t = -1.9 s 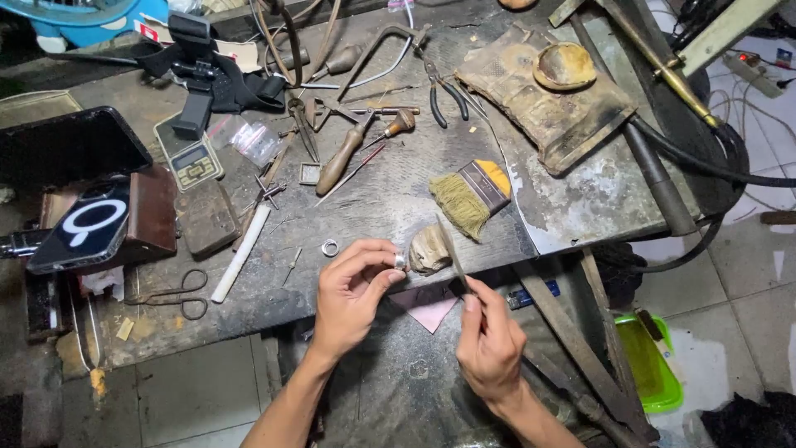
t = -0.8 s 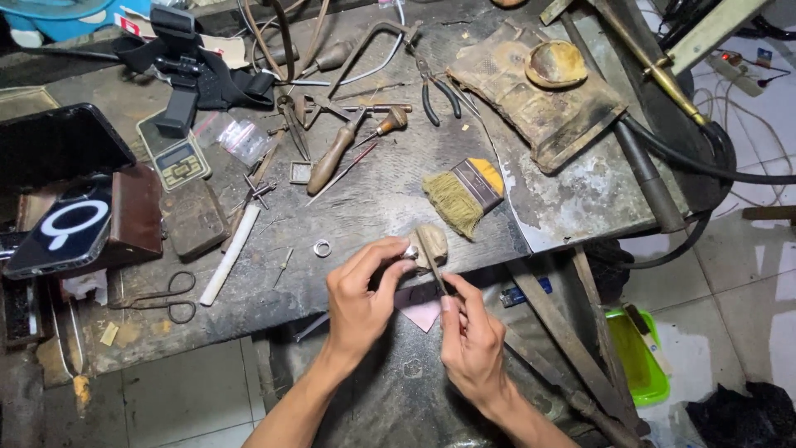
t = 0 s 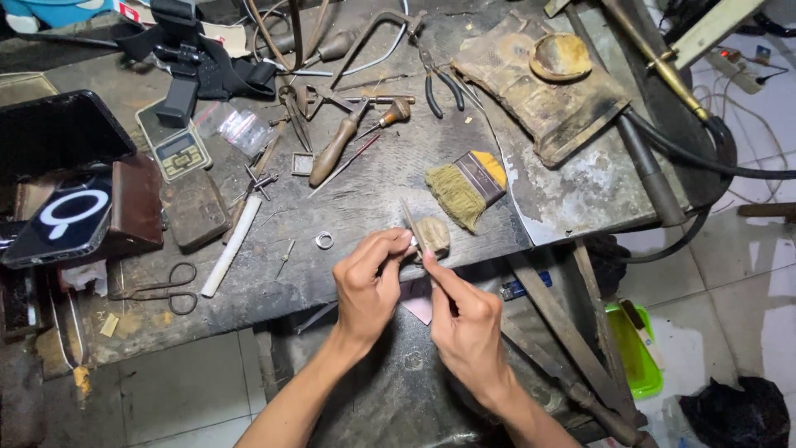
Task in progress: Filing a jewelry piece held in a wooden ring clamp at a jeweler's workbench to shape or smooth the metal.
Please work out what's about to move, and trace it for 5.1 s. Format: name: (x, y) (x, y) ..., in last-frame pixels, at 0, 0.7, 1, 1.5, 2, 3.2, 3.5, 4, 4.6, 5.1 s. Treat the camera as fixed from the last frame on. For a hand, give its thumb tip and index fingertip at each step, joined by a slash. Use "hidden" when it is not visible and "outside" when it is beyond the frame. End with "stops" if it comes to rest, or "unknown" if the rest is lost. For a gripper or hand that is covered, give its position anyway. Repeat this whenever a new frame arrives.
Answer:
slim metal hand file: (420, 245) (426, 268) (421, 241) (416, 239) (419, 239) (430, 269) (432, 269) (422, 258) (426, 271) (426, 252)
right hand: (439, 284)/(425, 257) (438, 308)/(429, 278) (436, 273)/(422, 244) (431, 276)/(422, 248) (435, 275)/(421, 247) (444, 306)/(431, 277) (444, 305)/(433, 276) (433, 297)/(422, 272) (437, 304)/(426, 278) (437, 286)/(426, 262)

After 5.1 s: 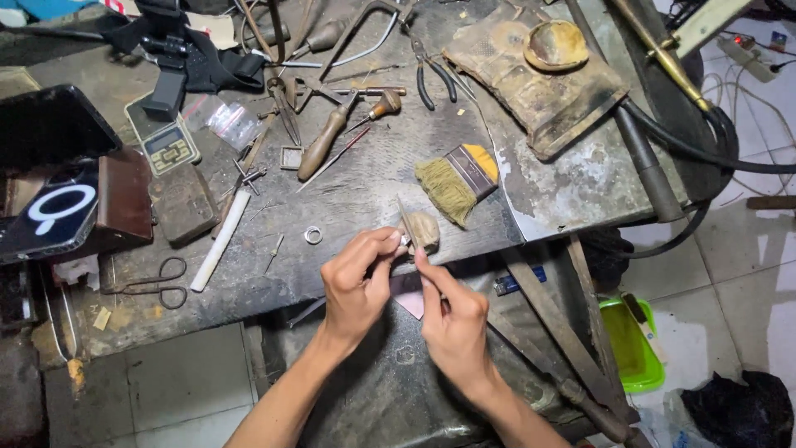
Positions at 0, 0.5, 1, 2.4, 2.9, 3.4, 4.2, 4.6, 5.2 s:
small silver ring: (405, 241) (403, 242) (402, 240) (398, 244) (400, 243) (399, 244) (412, 214) stops
slim metal hand file: (414, 245) (420, 268) (419, 267) (426, 276) (420, 275) (430, 274) (430, 265) (420, 261) (420, 234)
left hand: (388, 248)/(395, 249) (386, 250)/(394, 246) (394, 245)/(392, 244) (386, 250)/(386, 246) (394, 249)/(391, 243) (385, 249)/(390, 245) (407, 220)/(406, 218) (400, 218)/(409, 212) (401, 217)/(403, 217)
right hand: (426, 280)/(415, 256) (428, 299)/(425, 268) (428, 296)/(427, 266) (431, 305)/(436, 277) (425, 306)/(427, 277) (437, 307)/(443, 281) (438, 307)/(436, 265) (430, 301)/(427, 266) (422, 277)/(420, 242)

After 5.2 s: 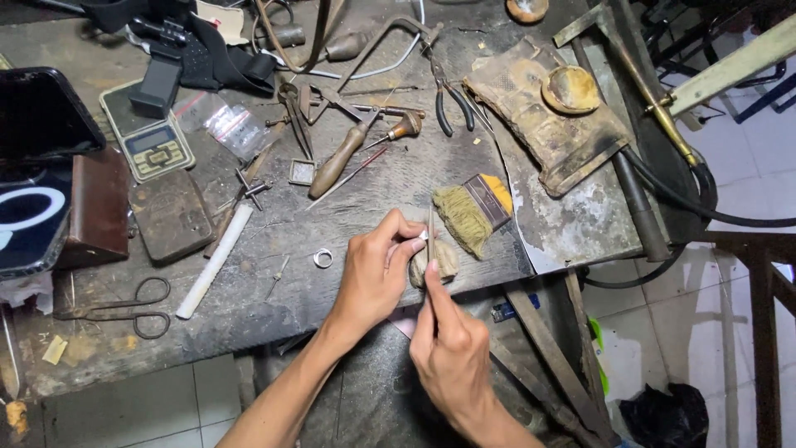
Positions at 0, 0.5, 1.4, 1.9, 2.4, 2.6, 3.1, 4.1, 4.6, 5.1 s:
slim metal hand file: (432, 258) (431, 259) (432, 287) (430, 266) (429, 267) (431, 277) (434, 284) (431, 274) stops
right hand: (430, 302)/(432, 266) (435, 301)/(431, 269) (440, 325)/(431, 293) (435, 301)/(427, 271) (435, 305)/(424, 272) (437, 315)/(427, 282) (443, 325)/(431, 291) (435, 313)/(426, 282) (436, 300)/(426, 271) (439, 306)/(428, 273)

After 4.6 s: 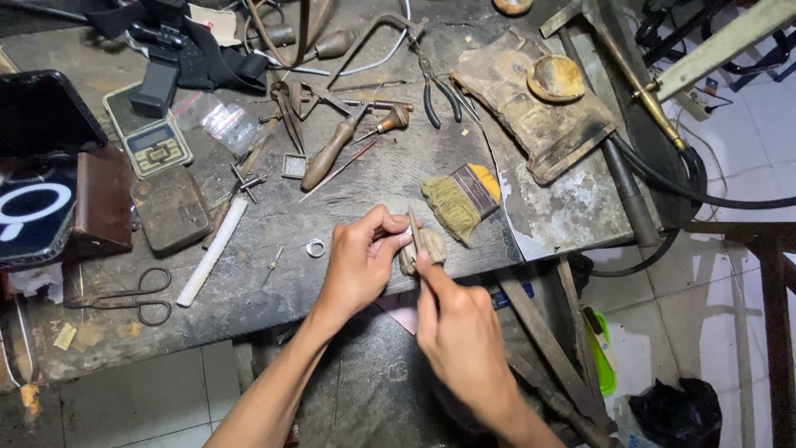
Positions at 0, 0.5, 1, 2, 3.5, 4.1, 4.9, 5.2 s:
small silver ring: (409, 231) (410, 233) (408, 233) (411, 234) (412, 256) stops
slim metal hand file: (419, 254) (421, 258) (420, 269) (440, 259) (416, 281) (411, 253) (411, 252) (416, 276)
left hand: (405, 236)/(404, 237) (405, 237)/(406, 236) (404, 237)/(403, 240) (406, 243)/(403, 239) (403, 262)/(411, 257) stops
right hand: (426, 287)/(417, 260) (429, 293)/(419, 262) (423, 309)/(418, 277) (436, 305)/(449, 261) (412, 314)/(407, 284) (408, 282)/(408, 250) (408, 281)/(407, 249) (411, 305)/(409, 276)

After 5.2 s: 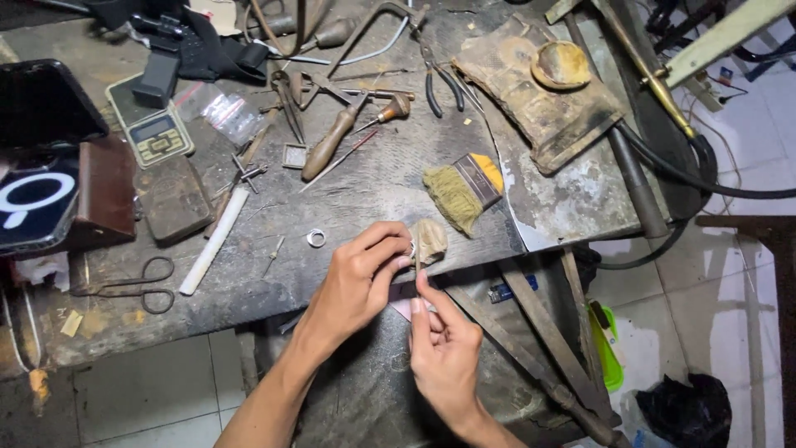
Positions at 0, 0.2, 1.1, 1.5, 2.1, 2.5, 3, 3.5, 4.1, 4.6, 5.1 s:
slim metal hand file: (418, 274) (414, 251) (418, 264) (418, 257) (418, 272) (421, 273) (418, 247) (418, 244) (422, 265) (419, 249) (417, 238)
right hand: (413, 303)/(411, 274) (411, 277)/(415, 246) (412, 298)/(413, 268) (411, 288)/(411, 257) (414, 304)/(413, 278) (416, 305)/(417, 274) (419, 271)/(419, 244) (419, 267)/(418, 238) (420, 301)/(421, 271) (420, 271)/(420, 246) (422, 262)/(416, 236)

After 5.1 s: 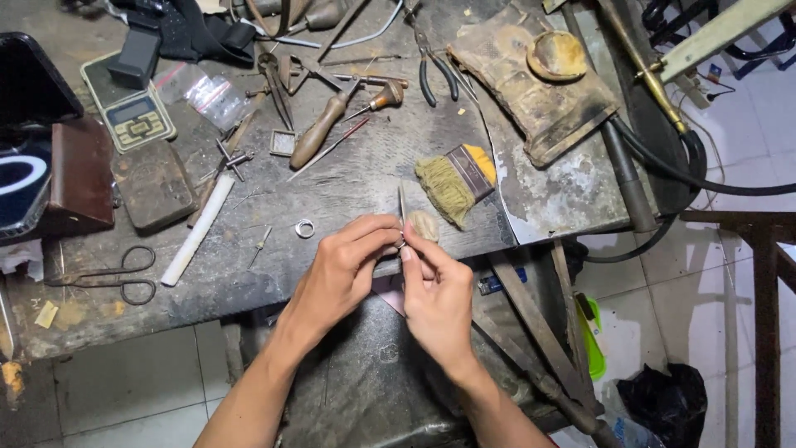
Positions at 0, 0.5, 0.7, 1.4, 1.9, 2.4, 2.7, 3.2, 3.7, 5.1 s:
small silver ring: (402, 244) (403, 243) (403, 243) (403, 241) (403, 244) (415, 260) (417, 262) (411, 266) (413, 268) (409, 240)
slim metal hand file: (404, 230) (406, 246) (408, 250) (410, 257) (437, 225) (430, 235) (431, 236) (422, 247) (426, 256) (413, 233)
left hand: (390, 239)/(409, 245) (371, 247)/(399, 241) (373, 247)/(398, 241) (382, 236)/(402, 247) (390, 245)/(402, 252) (398, 261)/(409, 266) (411, 270)/(419, 262) (418, 271)/(410, 278) (422, 268)/(409, 275) (406, 244)/(404, 243)
right hand: (409, 255)/(404, 229) (406, 270)/(404, 243) (406, 276)/(405, 250) (416, 290)/(407, 261) (437, 260)/(441, 221) (414, 273)/(421, 248) (418, 273)/(423, 248) (411, 284)/(417, 256) (406, 278)/(415, 265) (419, 265)/(419, 234)

